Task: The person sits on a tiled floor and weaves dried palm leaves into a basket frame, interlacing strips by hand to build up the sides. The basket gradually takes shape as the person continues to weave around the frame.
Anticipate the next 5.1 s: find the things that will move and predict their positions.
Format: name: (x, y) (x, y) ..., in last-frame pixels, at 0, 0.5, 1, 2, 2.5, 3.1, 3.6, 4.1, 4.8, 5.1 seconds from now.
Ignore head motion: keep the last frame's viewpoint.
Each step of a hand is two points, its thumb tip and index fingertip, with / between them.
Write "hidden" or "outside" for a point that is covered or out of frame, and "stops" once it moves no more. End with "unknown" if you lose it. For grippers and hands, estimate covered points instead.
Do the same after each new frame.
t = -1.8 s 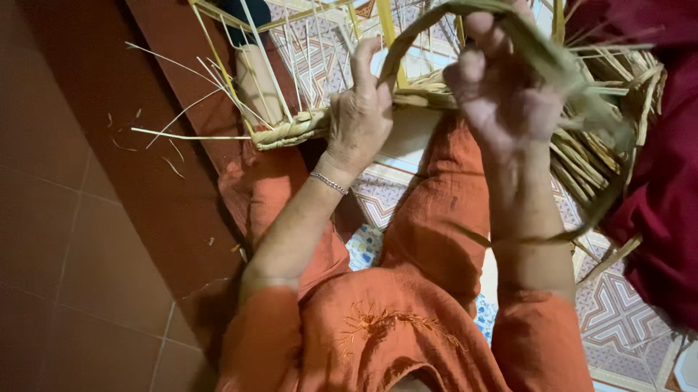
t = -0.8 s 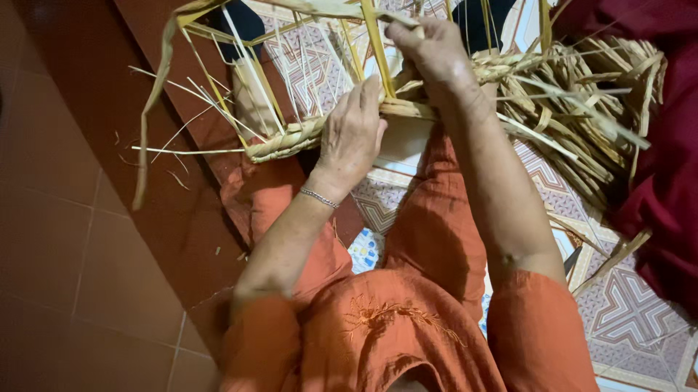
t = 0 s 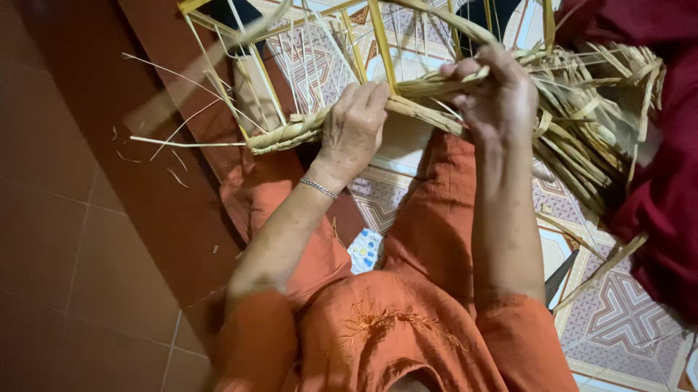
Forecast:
woven basket frame: (371, 65) (372, 68) (368, 69) (357, 91) (363, 91) (371, 88) (365, 86) (363, 87) (363, 88) (359, 91)
long dried palm strip: (420, 9) (381, 170) (547, 149) (447, 172) (447, 172) (482, 164) hidden hidden hidden hidden
left hand: (377, 112)/(386, 88) (376, 105)/(378, 99) (359, 135)/(358, 115) (205, 131)/(217, 123) (349, 157)/(351, 141) (376, 121)/(372, 113) (376, 137)/(381, 97) (389, 130)/(387, 126) (389, 106)/(380, 62) (395, 118)/(418, 101)
right hand: (489, 34)/(478, 48) (381, 229)/(389, 226) (689, 192)/(678, 166) (452, 178)/(472, 143) (478, 141)/(452, 154) (415, 149)/(419, 134) (385, 144)/(378, 129) (411, 121)/(423, 112) (421, 146)/(449, 123) (438, 171)/(446, 151)

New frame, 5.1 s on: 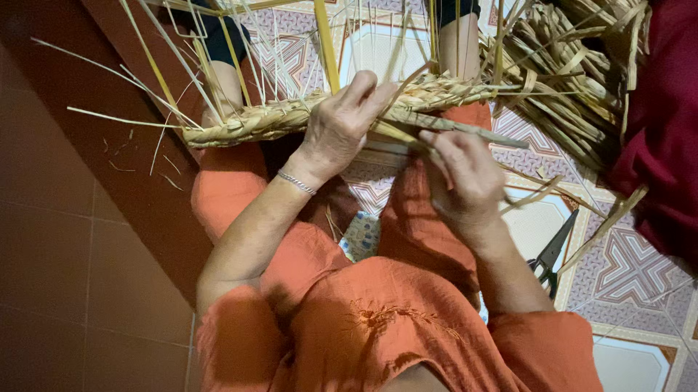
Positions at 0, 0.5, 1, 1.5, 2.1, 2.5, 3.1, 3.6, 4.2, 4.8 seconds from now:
woven basket frame: (333, 76) (334, 74) (343, 73) (337, 74) (336, 70) (338, 72) (336, 67) (337, 62) (339, 67) (360, 64)
left hand: (376, 99)/(395, 78) (388, 143)/(385, 123) (378, 127)/(386, 119) (373, 81)/(369, 78) (375, 108)/(398, 80) (386, 109)/(400, 88) (397, 95)/(403, 76) (414, 96)/(415, 77) (402, 86)/(399, 87) (405, 86)/(405, 85)
right hand: (424, 152)/(428, 130) (441, 159)/(442, 146) (407, 117)/(432, 108) (413, 112)/(427, 109) (434, 102)/(441, 95) (436, 161)/(437, 114) (419, 107)/(406, 97) (425, 74)/(446, 56) (432, 110)/(439, 120) (517, 173)/(526, 175)

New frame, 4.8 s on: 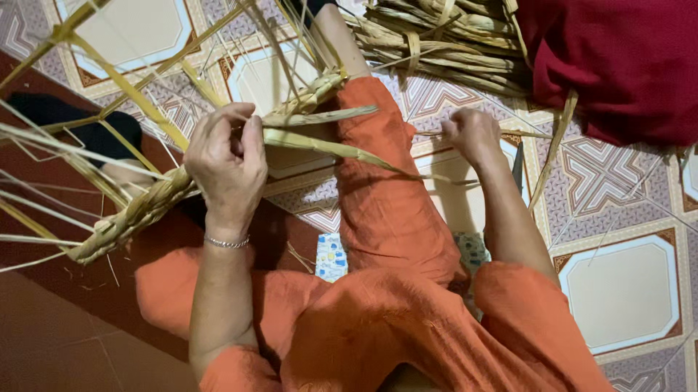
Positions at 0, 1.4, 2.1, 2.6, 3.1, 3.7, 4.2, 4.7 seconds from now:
woven basket frame: (191, 120) (164, 131) (162, 127) (167, 129) (171, 120) stops
dried palm strip: (485, 133) (372, 132) (290, 109) (288, 108) (316, 114) (329, 108) (331, 131) (307, 122)
left hand: (250, 116)/(249, 115) (257, 142)/(254, 132) (262, 148)/(259, 135) (259, 128)/(253, 123) (283, 93)/(266, 83) (280, 125)/(286, 103) (295, 136)/(284, 100) (287, 121)/(277, 110)
right hand: (442, 119)/(453, 116) (383, 130)/(385, 125) (273, 113)/(306, 102) (271, 116)/(300, 82) (313, 128)/(317, 124) (355, 116)/(362, 101) (353, 94)/(357, 83) (326, 109)/(335, 77)

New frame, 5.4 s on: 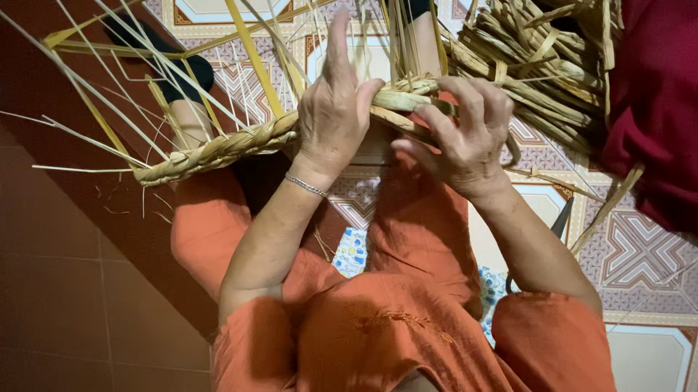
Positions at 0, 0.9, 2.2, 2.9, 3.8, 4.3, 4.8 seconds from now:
dried palm strip: (414, 128) (537, 86) hidden hidden hidden hidden hidden
left hand: (376, 80)/(343, 34) (396, 128)/(395, 111) (400, 117)/(408, 97) (397, 107)/(431, 77) (388, 76)/(377, 49) (402, 91)/(411, 76) (417, 101)/(411, 81)
right hand: (416, 114)/(425, 104) (430, 106)/(437, 96) (429, 123)/(443, 124) (431, 108)/(438, 102) (419, 107)/(429, 99) (488, 126)/(502, 113) (492, 59)/(512, 52)

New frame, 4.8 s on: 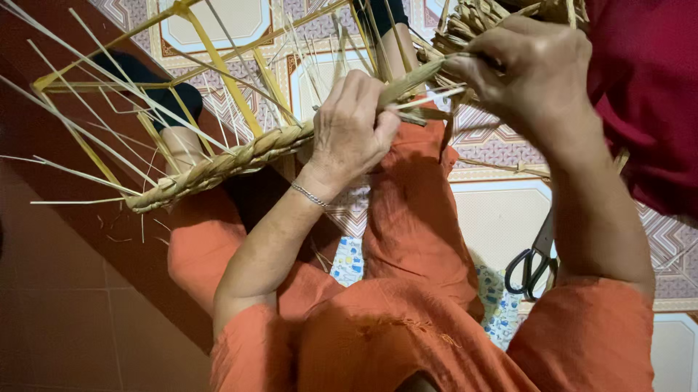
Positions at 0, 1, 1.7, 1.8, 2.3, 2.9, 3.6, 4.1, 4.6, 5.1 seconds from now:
dried palm strip: hidden hidden hidden hidden hidden hidden (519, 99) (516, 97) (536, 97) (491, 88)
left hand: (388, 107)/(380, 89) (379, 80)/(351, 33) (395, 123)/(403, 89) (395, 122)/(401, 92) (390, 95)/(380, 76) (395, 132)/(389, 86) (389, 129)/(409, 107) (387, 132)/(404, 115) (388, 134)/(408, 113) (382, 109)/(386, 89)
right hand: (451, 60)/(469, 51) (433, 108)/(446, 97) (449, 87)/(445, 90) (444, 62)/(432, 67) (413, 100)/(412, 94) (416, 70)/(409, 79) (475, 110)/(473, 91) (475, 87)/(483, 87) (543, 108)/(549, 108) (469, 78)/(465, 79)

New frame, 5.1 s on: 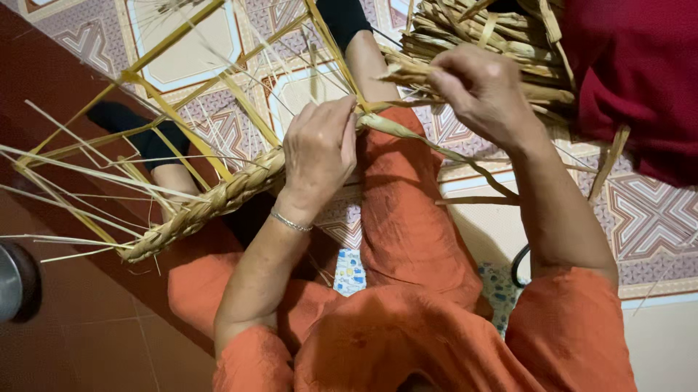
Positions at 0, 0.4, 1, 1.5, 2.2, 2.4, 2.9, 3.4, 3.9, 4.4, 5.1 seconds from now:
woven basket frame: (218, 142) (220, 133) (224, 133) (223, 134) (228, 137) (223, 131) (207, 114) (140, 108) (196, 83) (201, 92) (192, 112)
dried palm strip: (458, 78) (453, 98) (474, 92) (473, 97) (405, 103) (403, 103) (403, 88) (210, 96) (215, 178) (212, 185) (219, 203)
left hand: (351, 115)/(350, 96) (352, 105)/(345, 76) (365, 122)/(360, 110) (362, 127)/(363, 120) (375, 106)/(359, 116) (380, 92)/(354, 103) (324, 60)/(322, 87) outside/(21, 132) (125, 169)/(144, 177) (135, 178)/(151, 183) (137, 190)/(152, 200)
right hand: (436, 70)/(432, 72) (398, 83)/(391, 90) (383, 139)/(375, 91) (383, 128)/(397, 93) (384, 91)/(387, 86) (391, 87)/(392, 85) (410, 53)/(409, 64) (302, 7)/(301, 21) (285, 4)/outside (308, 38)/outside (296, 66)/(311, 6)

